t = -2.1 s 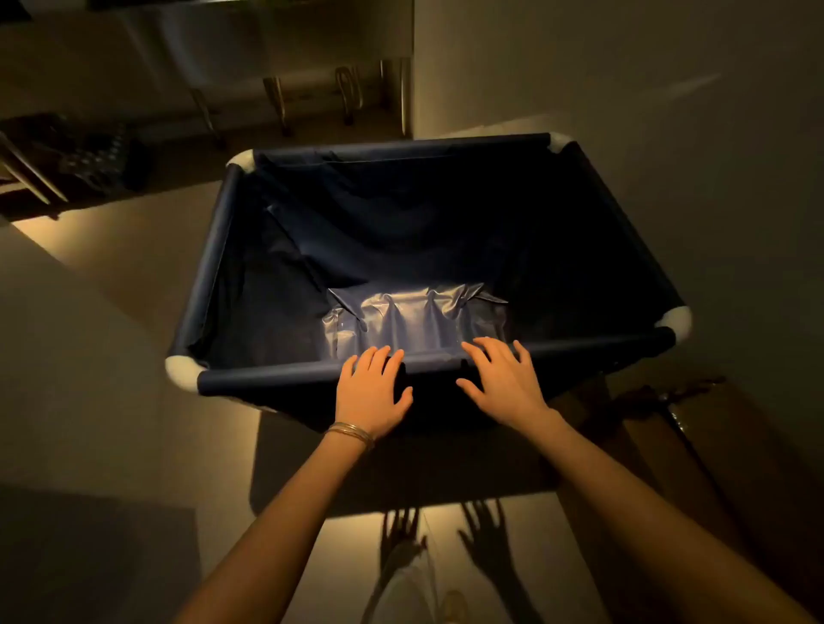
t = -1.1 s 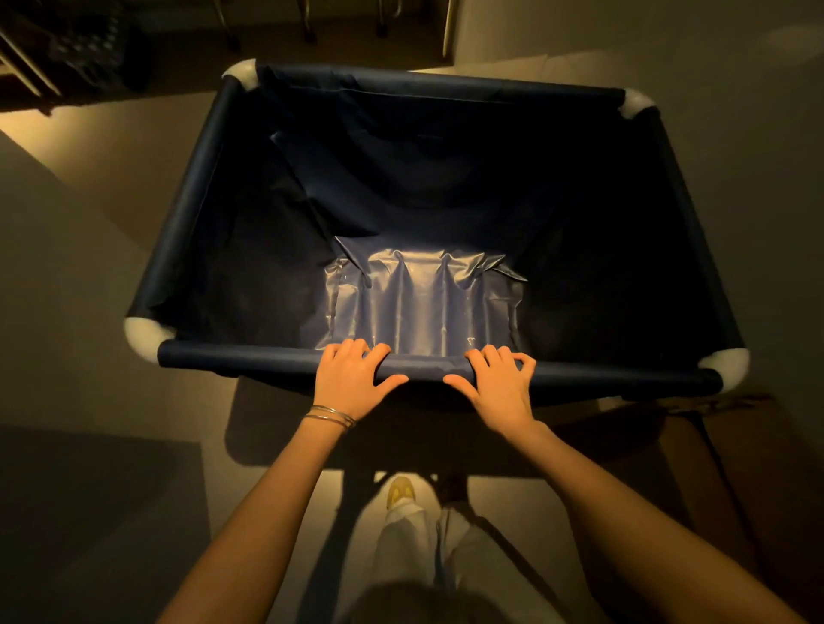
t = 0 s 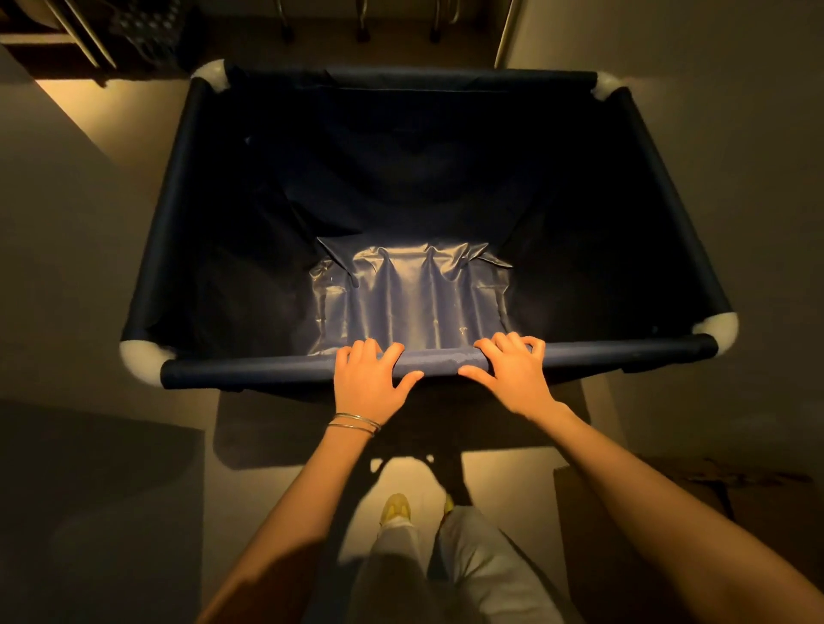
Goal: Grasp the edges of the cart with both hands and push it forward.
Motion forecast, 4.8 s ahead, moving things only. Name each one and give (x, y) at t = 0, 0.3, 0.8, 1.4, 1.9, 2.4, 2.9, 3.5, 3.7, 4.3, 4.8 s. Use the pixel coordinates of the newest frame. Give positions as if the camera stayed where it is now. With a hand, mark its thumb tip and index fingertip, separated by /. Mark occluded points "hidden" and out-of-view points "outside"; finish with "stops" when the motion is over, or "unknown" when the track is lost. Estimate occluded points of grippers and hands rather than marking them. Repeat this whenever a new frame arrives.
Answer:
navy fabric laundry cart with white corners: (418, 229) (432, 205) (457, 156) (438, 149) (424, 164) (429, 138) (411, 94) (361, 64) (346, 63) (319, 149) (348, 291)
left hand: (418, 369)/(394, 355) (454, 341)/(432, 333) (509, 279)/(496, 257) (406, 347)/(384, 335) (387, 360)/(362, 356) (440, 323)/(416, 321) (492, 259)/(468, 243) (328, 191)/(310, 177) (335, 196)/(315, 185) (342, 302)/(331, 282) (389, 471)/(371, 440)
right hand: (462, 358)/(480, 351) (498, 325)/(508, 317) (557, 239)/(546, 237) (464, 275)/(466, 265) (422, 312)/(429, 296) (474, 269)/(466, 259) (509, 212)/(507, 190) (377, 202)/(400, 194) (382, 201)/(403, 196) (414, 274)/(435, 271) (454, 449)/(480, 413)

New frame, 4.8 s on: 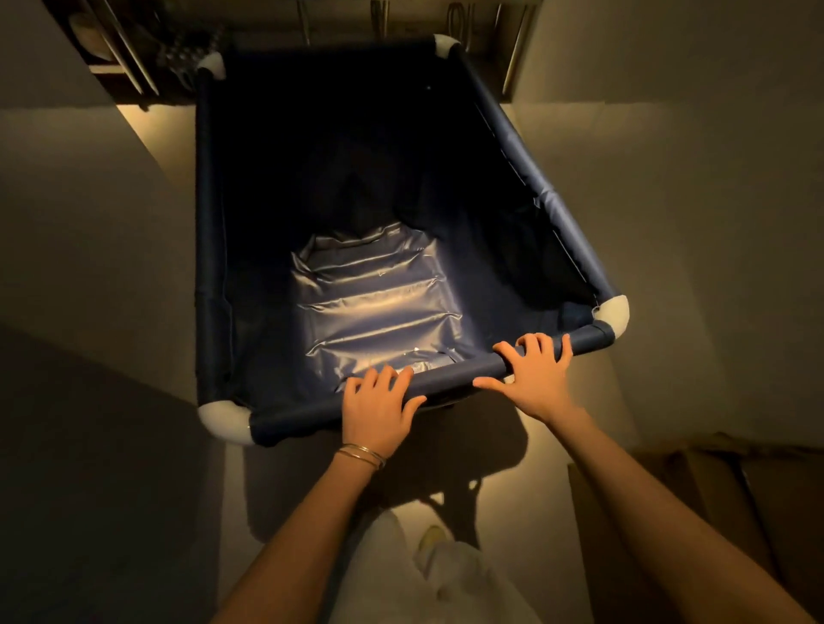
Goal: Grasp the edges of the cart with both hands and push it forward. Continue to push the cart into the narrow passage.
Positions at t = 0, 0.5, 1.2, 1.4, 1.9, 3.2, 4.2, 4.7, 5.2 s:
navy fabric laundry cart with white corners: (386, 244) (417, 330) (470, 352) (485, 321) (504, 221) (449, 39) outside outside outside
left hand: (419, 394)/(402, 374) (417, 532)/(401, 493) (387, 524)/(374, 477) (404, 482)/(389, 442) (469, 367)/(444, 348) (480, 137)/(462, 138) (437, 46)/(417, 61) (396, 13)/(381, 30) (379, 8)/(366, 13)
right hand: (475, 371)/(495, 355) (473, 526)/(496, 489) (425, 541)/(445, 519) (441, 499)/(459, 477) (498, 382)/(511, 362) (504, 133)/(503, 128) (452, 51)/(445, 46) (409, 13)/(401, 10) (390, 3)/outside

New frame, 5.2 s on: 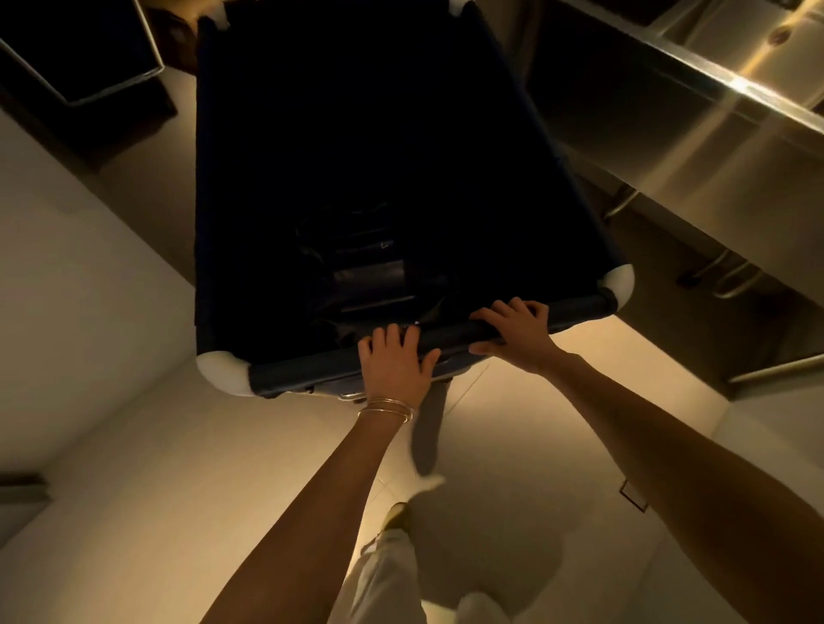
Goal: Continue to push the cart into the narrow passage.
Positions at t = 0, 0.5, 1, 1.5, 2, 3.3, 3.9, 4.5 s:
navy fabric laundry cart with white corners: (384, 199) (416, 266) (506, 399) (511, 382) (438, 279) (269, 80) (185, 17) outside
left hand: (430, 352)/(408, 341) (491, 418)/(465, 409) (624, 562)/(582, 550) (606, 545)/(567, 530) (511, 424)/(476, 409) (337, 190)/(313, 187) (263, 118)/(243, 120) (206, 66)/(190, 77)
right hand: (472, 344)/(474, 316) (531, 394)/(526, 370) (650, 523)/(629, 484) (643, 514)/(620, 473) (547, 401)/(536, 374) (363, 166)/(358, 164) (285, 95)/(287, 100) (229, 58)/(237, 62)

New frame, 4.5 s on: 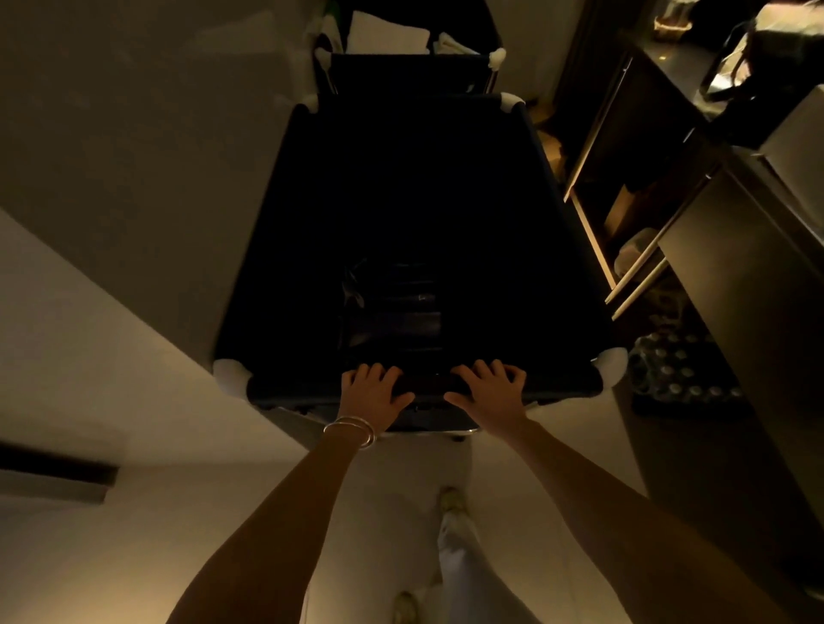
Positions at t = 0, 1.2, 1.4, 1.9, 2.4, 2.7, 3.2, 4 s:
navy fabric laundry cart with white corners: (415, 264) (411, 166) (409, 171) (407, 167) (416, 164) (434, 169) (440, 169) (433, 171)
left hand: (412, 390)/(394, 372) (410, 269)/(390, 264) (404, 278)/(388, 263) (405, 273)/(389, 261) (411, 265)/(387, 264) (469, 266)/(440, 266) (471, 272)/(452, 272) (485, 266)/(461, 261)
right hand: (445, 391)/(459, 378) (438, 280)/(448, 265) (439, 291)/(447, 273) (437, 280)/(444, 263) (461, 267)/(463, 249) (515, 263)/(519, 255) (521, 251)/(524, 263) (506, 270)/(510, 258)

